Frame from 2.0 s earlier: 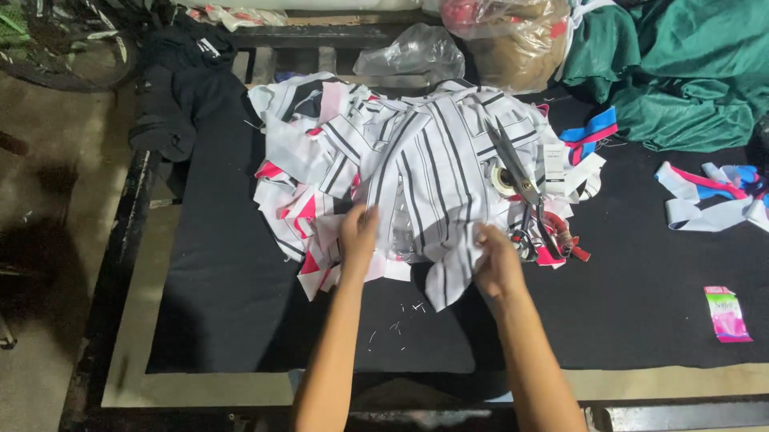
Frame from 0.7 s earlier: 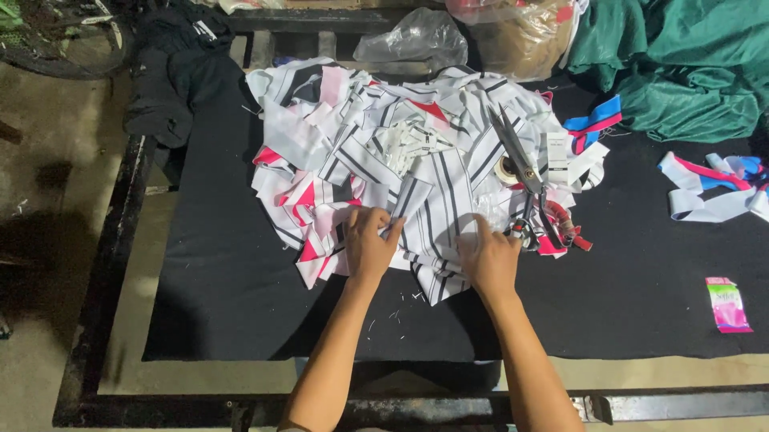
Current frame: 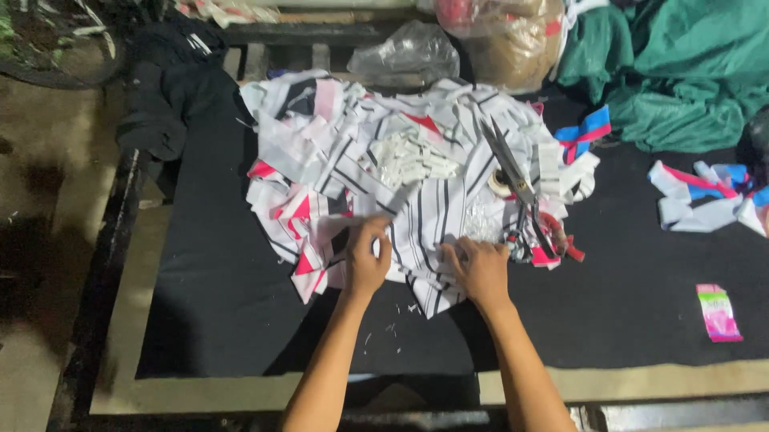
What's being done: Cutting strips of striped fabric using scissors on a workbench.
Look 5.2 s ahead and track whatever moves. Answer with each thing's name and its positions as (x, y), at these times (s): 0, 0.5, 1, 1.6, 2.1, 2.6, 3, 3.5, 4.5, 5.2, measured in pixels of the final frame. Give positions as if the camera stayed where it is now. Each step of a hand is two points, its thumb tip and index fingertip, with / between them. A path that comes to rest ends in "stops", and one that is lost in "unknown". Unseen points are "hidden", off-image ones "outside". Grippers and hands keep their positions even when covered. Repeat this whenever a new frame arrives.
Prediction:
white black-striped fabric panel: (427, 240) (430, 240) (429, 244) (428, 263) (428, 266) (438, 260) (451, 265) (431, 217) (424, 222) (420, 221)
left hand: (382, 230)/(383, 239) (397, 244)/(396, 228) (400, 235)/(405, 232) (421, 270)/(424, 253) (394, 244)/(397, 241) (386, 239)/(393, 232) (403, 263)/(416, 256) (375, 171)/(369, 174) (378, 215)/(369, 220) (374, 209)/(380, 212)
right hand: (445, 248)/(457, 251) (450, 252)/(458, 252) (450, 247)/(471, 225) (422, 270)/(431, 261) (457, 254)/(463, 246) (496, 235)/(500, 238) (514, 228)/(516, 232) (490, 125)/(493, 125) (518, 241)/(536, 222) (514, 233)/(540, 217)

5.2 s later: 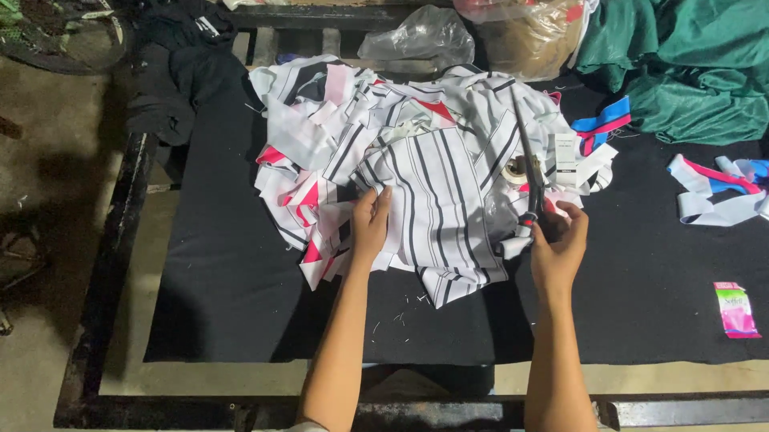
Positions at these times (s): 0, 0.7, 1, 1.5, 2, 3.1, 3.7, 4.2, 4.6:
large tailor scissors: (535, 186) (491, 253) (441, 283) (431, 306) (424, 295) (419, 267) stops
left hand: (385, 196)/(391, 200) (390, 190)/(393, 195) (377, 187)/(364, 196) (375, 185)/(362, 193) (379, 186)/(371, 190) stops
right hand: (531, 223)/(559, 206) (530, 275)/(481, 227) (481, 341)/(422, 303) (448, 374)/(421, 330) (437, 340)/(409, 303) (410, 304)/(406, 279) stops

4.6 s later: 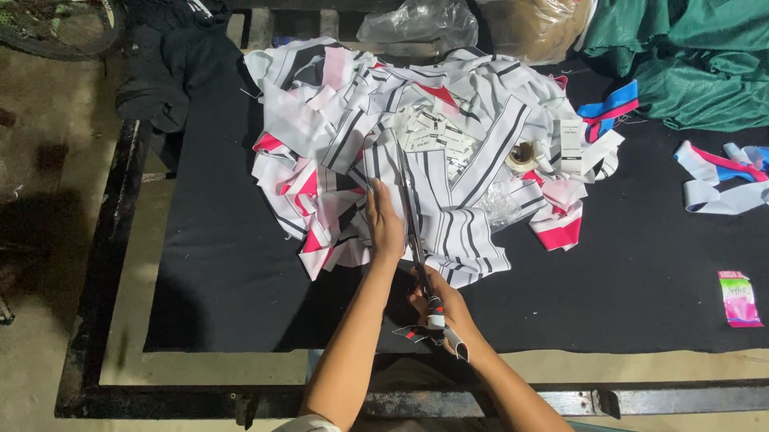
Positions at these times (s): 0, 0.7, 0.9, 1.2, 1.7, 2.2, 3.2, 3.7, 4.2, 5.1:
large tailor scissors: (417, 254) (419, 255) (422, 255) (419, 252) (425, 247) (433, 244) (427, 242) (426, 242) (425, 241) (442, 237)
white black-striped fabric panel: (436, 214) (437, 214) (438, 215) (437, 214) (440, 214) (444, 212) (439, 213) (440, 213) (441, 212) (453, 220)
left hand: (374, 190)/(374, 183) (379, 186)/(380, 178) (383, 190)/(383, 180) (382, 182)/(381, 175) (394, 178)/(392, 169) (399, 197)/(399, 189) (398, 198)/(396, 187) (396, 197)/(395, 184) (398, 192)/(396, 177) (415, 202)/(411, 197)
right hand: (410, 298)/(410, 272) (419, 304)/(409, 276) (423, 302)/(409, 279) (409, 309)/(402, 299) (416, 297)/(408, 310) (432, 291)/(422, 293) (428, 288)/(417, 268) (424, 282)/(413, 281) (424, 281)/(414, 284) (439, 284)/(427, 277)

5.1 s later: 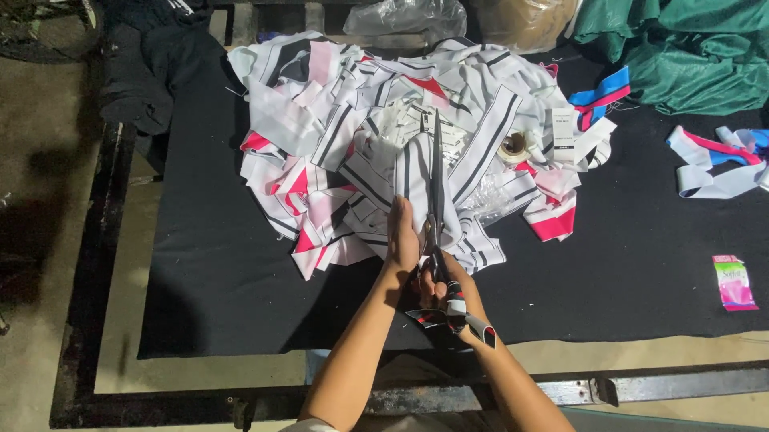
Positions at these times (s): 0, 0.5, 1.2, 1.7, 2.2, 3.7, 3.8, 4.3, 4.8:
large tailor scissors: (434, 234) (423, 246) (404, 244) (402, 246) (400, 248) stops
white black-striped fabric panel: (446, 216) (437, 218) (428, 223) stops
left hand: (407, 198)/(403, 193) (376, 176)/(394, 171) (368, 187)/(373, 184) (360, 173)/(375, 181) (354, 176)/(371, 188) (347, 174)/(369, 192) stops
right hand: (432, 282)/(421, 275) (419, 296)/(415, 269) (412, 308)/(403, 277) (410, 314)/(398, 279) (406, 311)/(399, 279) (407, 306)/(401, 277) (407, 306)/(400, 278) (406, 307)/(401, 282) (403, 307)/(400, 285)

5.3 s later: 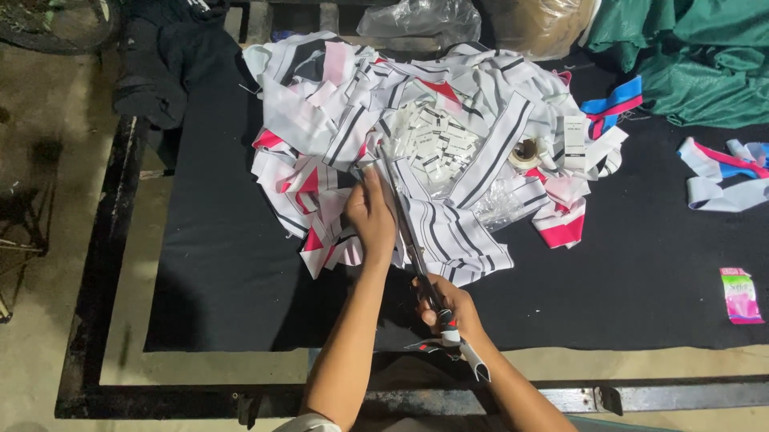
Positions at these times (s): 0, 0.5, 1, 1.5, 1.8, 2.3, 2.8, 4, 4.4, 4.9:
large tailor scissors: (416, 252) (428, 245) (434, 244) (431, 244) (429, 244) (429, 244) (430, 245) (429, 245) (463, 247) (512, 200)
white black-striped fabric panel: (439, 226) (451, 232) (454, 234) (454, 233) (453, 233) (453, 233) (453, 235) (455, 237) (447, 246) (447, 246)
white black-striped fabric strip: hidden hidden hidden hidden hidden hidden hidden hidden (401, 193) (417, 196)
left hand: (370, 175)/(387, 196) (393, 184)/(409, 206) (405, 184)/(416, 212) (399, 186)/(413, 213) (397, 186)/(412, 213) (399, 187)/(414, 214) (398, 188)/(415, 215) (394, 188)/(413, 211) (387, 183)/(404, 208) (413, 180)/(418, 203)
right hand: (416, 307)/(413, 286) (425, 310)/(419, 277) (432, 317)/(421, 278) (427, 303)/(422, 274) (427, 303)/(424, 275) (428, 304)/(426, 276) (429, 303)/(425, 279) (426, 299)/(427, 280) (440, 287)/(450, 265) (520, 252)/(532, 214)

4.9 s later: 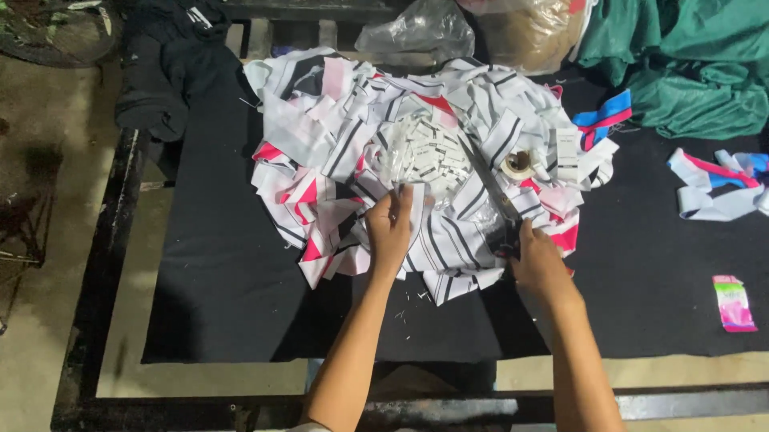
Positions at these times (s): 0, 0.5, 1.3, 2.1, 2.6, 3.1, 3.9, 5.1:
white black-striped fabric strip: (412, 206) (449, 236) (557, 183) (441, 83) (416, 91) stops
white black-striped fabric strip: hidden hidden hidden hidden (436, 209) (438, 198) (412, 147) (422, 167)
left hand: (409, 191)/(415, 213) (458, 222)/(467, 198) (398, 218)/(397, 217) (326, 76)/(324, 62) (426, 210)/(430, 191) (433, 189)/(424, 192) (336, 87)/(338, 98) (327, 166)/(327, 171)
right hand: (515, 261)/(526, 223) (450, 242)/(449, 227) (722, 141)/(736, 150) (554, 92)/(565, 77) (447, 200)/(451, 193) (463, 195)/(466, 185) (512, 157)/(515, 174) (514, 169)/(517, 171)

